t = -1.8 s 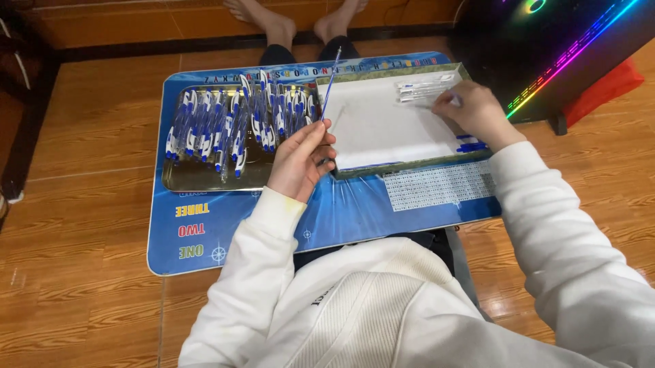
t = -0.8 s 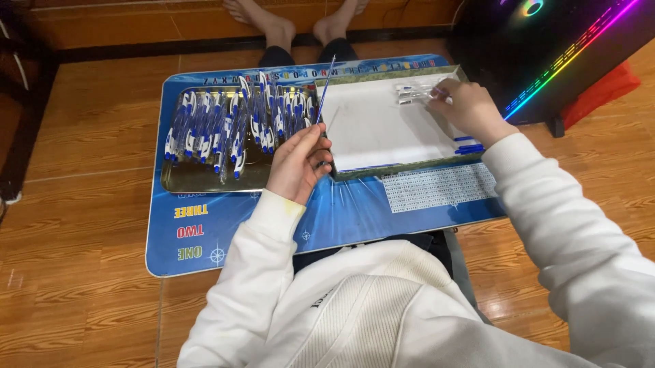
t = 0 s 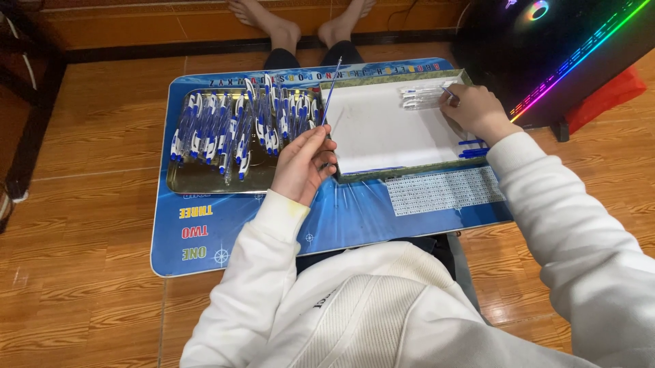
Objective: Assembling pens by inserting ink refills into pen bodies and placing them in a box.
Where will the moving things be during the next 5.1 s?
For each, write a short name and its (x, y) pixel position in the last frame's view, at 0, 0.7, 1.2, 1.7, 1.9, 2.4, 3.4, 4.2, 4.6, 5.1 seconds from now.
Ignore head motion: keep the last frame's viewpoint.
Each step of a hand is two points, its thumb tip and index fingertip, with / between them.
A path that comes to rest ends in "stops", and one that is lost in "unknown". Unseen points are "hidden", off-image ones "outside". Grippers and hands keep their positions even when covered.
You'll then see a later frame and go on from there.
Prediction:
blue ink refill: (332, 91) (362, 105) (352, 100) (363, 107) (362, 106) (360, 110) (360, 115) (339, 138) (367, 159) (372, 170)
blue ink refill: (450, 94) (400, 92) (366, 91) (353, 90) (345, 86) (338, 84) (337, 83) (345, 90) (386, 135) (372, 152)
left hand: (321, 131)/(329, 127) (350, 142)/(354, 140) (345, 141)/(349, 140) (354, 145)/(356, 144) (352, 145)/(354, 144) (349, 147)/(352, 146) (351, 149)/(351, 145) (343, 140)/(336, 139) (333, 135)/(329, 134) (348, 143)/(342, 135)
right hand: (446, 109)/(445, 103) (382, 82)/(362, 80) (349, 89)/(347, 96) (344, 104)/(339, 106) (340, 104)/(335, 106) (332, 102)/(327, 102) (329, 99)/(326, 95) (325, 99)/(315, 92) (376, 158)/(377, 150) (372, 171)/(372, 169)

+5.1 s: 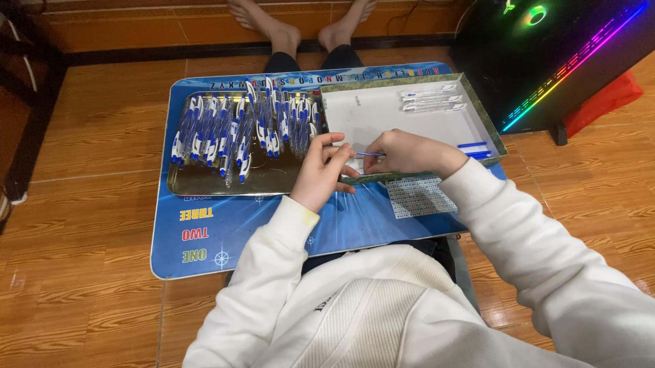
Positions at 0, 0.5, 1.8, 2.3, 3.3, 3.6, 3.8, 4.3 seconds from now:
blue ink refill: (370, 172) (384, 171) stops
blue ink refill: (370, 154) (384, 123) (396, 103) (393, 100) (353, 105) (339, 117) (347, 115) (357, 106)
clear pen with white clip: hidden hidden hidden (229, 97) (312, 126) (310, 122) (317, 124) (339, 128)
blue pen plunger: hidden hidden hidden (229, 78) (305, 77) (281, 82) (297, 83) (339, 91)
left hand: (347, 145)/(341, 138) (270, 139)/(260, 131) (264, 148)/(251, 143) (236, 102)/(226, 101) (307, 100)/(309, 91) (298, 102)/(292, 91) (312, 107)/(302, 94) (347, 121)/(340, 105)
right hand: (371, 173)/(371, 171) (372, 138)/(369, 139) (383, 106)/(372, 113) (383, 96)/(366, 107) (349, 101)/(331, 93) (338, 114)/(322, 106) (343, 109)/(325, 107) (372, 85)/(348, 102)

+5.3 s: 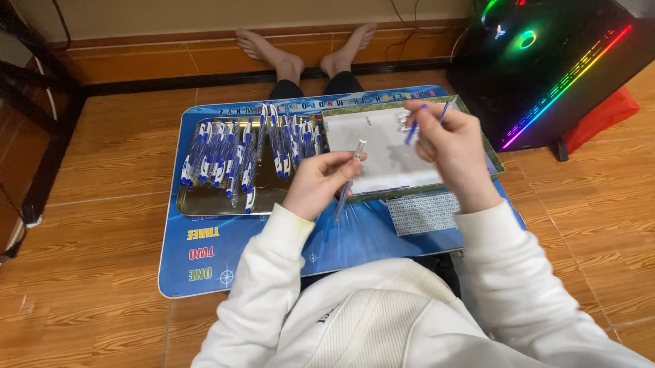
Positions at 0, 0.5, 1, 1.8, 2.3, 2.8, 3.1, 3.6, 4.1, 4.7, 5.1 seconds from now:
blue ink refill: (443, 113) (486, 169) (490, 170) (414, 152) (421, 104) (439, 110) (437, 131) (446, 132) (390, 128) (368, 137) (346, 131)
clear pen with white clip: (350, 179) (331, 167) (330, 169) (356, 151) (398, 103) (430, 105) (423, 130) (423, 136) stops
blue pen plunger: (412, 130) (473, 175) (475, 175) (480, 179) hidden hidden hidden hidden hidden hidden hidden
blue ink refill: hidden hidden hidden hidden (352, 151) (343, 143) (342, 140) (341, 142) (349, 146) (344, 142) (343, 146)
left hand: (358, 164)/(359, 155) (332, 152)/(338, 145) (329, 154)/(334, 146) (322, 154)/(321, 146) (336, 165)/(344, 161) (327, 170)/(338, 163) (325, 169)/(337, 162) (326, 171)/(335, 163) (332, 171)/(340, 165) stops
right hand: (420, 114)/(409, 103) (479, 180)/(476, 175) (480, 177)/(481, 174) (402, 146)/(373, 134) (394, 105)/(388, 106) (424, 114)/(425, 106) (436, 136)/(434, 126) (442, 138)/(442, 131) (374, 125)/(355, 119) (346, 124)/(346, 135) (328, 132)/(332, 141)

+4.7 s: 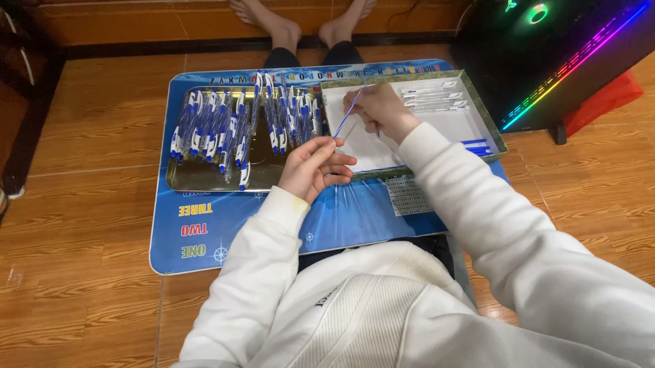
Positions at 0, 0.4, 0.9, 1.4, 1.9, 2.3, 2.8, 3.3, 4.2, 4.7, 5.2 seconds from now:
blue ink refill: (372, 107) (349, 101) (344, 96) (348, 97) (401, 122) (399, 137) (376, 146) (371, 146) (371, 145) (371, 145) (373, 124)
blue ink refill: (348, 112) (347, 116) (346, 116) (346, 115) (366, 148) (378, 161) (359, 168) (359, 169) (366, 170) (375, 170) (375, 170)
left hand: (331, 143)/(340, 141) (330, 144)/(340, 142) (330, 143)/(340, 142) (331, 143)/(342, 142) (357, 154)/(358, 152) (369, 163)/(366, 159) (330, 144)/(333, 141) (272, 139)/(272, 136) (256, 141)/(234, 127) (252, 149)/(244, 141) (251, 146)/(243, 147)
right hand: (349, 93)/(349, 105) (330, 101)/(334, 111) (328, 101)/(330, 107) (335, 101)/(332, 106) (390, 141)/(378, 143) (394, 163)/(391, 158) (373, 173)/(372, 166) (368, 174)/(367, 168) (366, 171)/(365, 167) (365, 168)/(364, 164) (358, 139)/(358, 145)

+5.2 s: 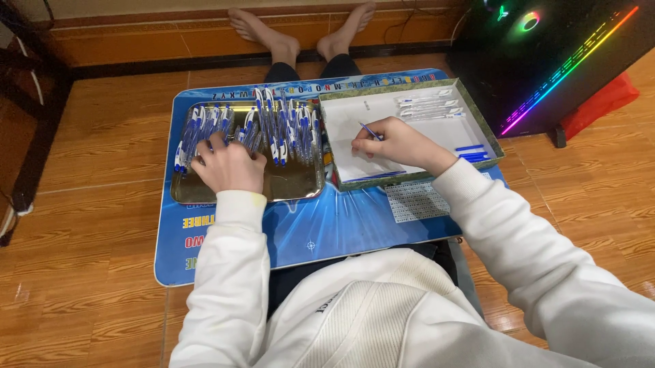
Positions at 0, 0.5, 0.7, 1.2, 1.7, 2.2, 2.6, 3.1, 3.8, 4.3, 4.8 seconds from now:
blue ink refill: (370, 132) (359, 120) (350, 139) (386, 111) (376, 113) (369, 114) (365, 121) (369, 119) (385, 114) (372, 126) (364, 117)
clear pen with white clip: hidden (281, 110) (310, 127) (354, 136) (357, 154) (330, 144) (319, 141) (322, 140) (326, 138) (332, 140) (332, 137)
blue pen plunger: hidden (304, 160) (332, 175) (344, 144) (356, 112) (330, 104) (296, 102) (299, 99) (304, 100) (309, 98) (323, 100)
left hand: (253, 156)/(245, 157) (277, 109)/(276, 105) (306, 123)/(305, 120) (321, 128)/(320, 120) (359, 156)/(363, 149) (335, 139)/(333, 133) (320, 132)/(317, 132) (323, 129)/(318, 128) (328, 130)/(322, 128) (332, 131)/(326, 130) (342, 134)/(333, 129)
right hand: (356, 147)/(356, 152) (341, 125)/(329, 131) (329, 159)/(316, 138) (361, 139)/(359, 133) (347, 137)/(342, 121) (367, 97)/(345, 110) (360, 117)/(344, 127) (366, 113)/(349, 126) (367, 114)/(348, 118) (343, 126)/(333, 122) (349, 110)/(335, 124)

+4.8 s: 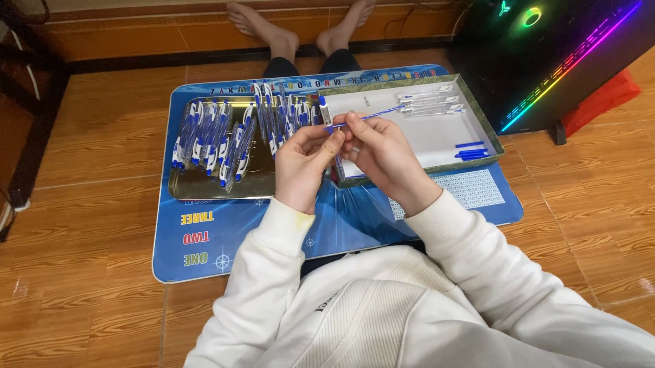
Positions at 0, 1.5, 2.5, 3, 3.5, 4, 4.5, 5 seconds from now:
blue ink refill: (364, 117) (437, 110) (484, 145) (486, 128) (405, 127) (404, 134) (432, 88) (465, 54)
clear pen with white clip: (332, 137) (325, 146) (330, 148) (327, 154) (336, 150) (357, 144) (400, 97) (448, 46)
blue pen plunger: (322, 100) (424, 134) (469, 156) (475, 157) stops
blue ink refill: hidden hidden hidden hidden hidden hidden (362, 146) (348, 125)
left hand: (342, 134)/(333, 129) (331, 138)/(331, 134) (333, 142)/(340, 134) (328, 137)/(339, 132) (312, 134)/(314, 123) (326, 143)/(324, 138) (349, 161)/(355, 157) (333, 151)/(344, 147)
right hand: (349, 110)/(335, 123) (416, 121)/(415, 113) (481, 158)/(477, 157) (469, 141)/(467, 148) (389, 144)/(361, 132) (380, 153)/(367, 131) (401, 102)/(395, 95) (437, 65)/(443, 57)

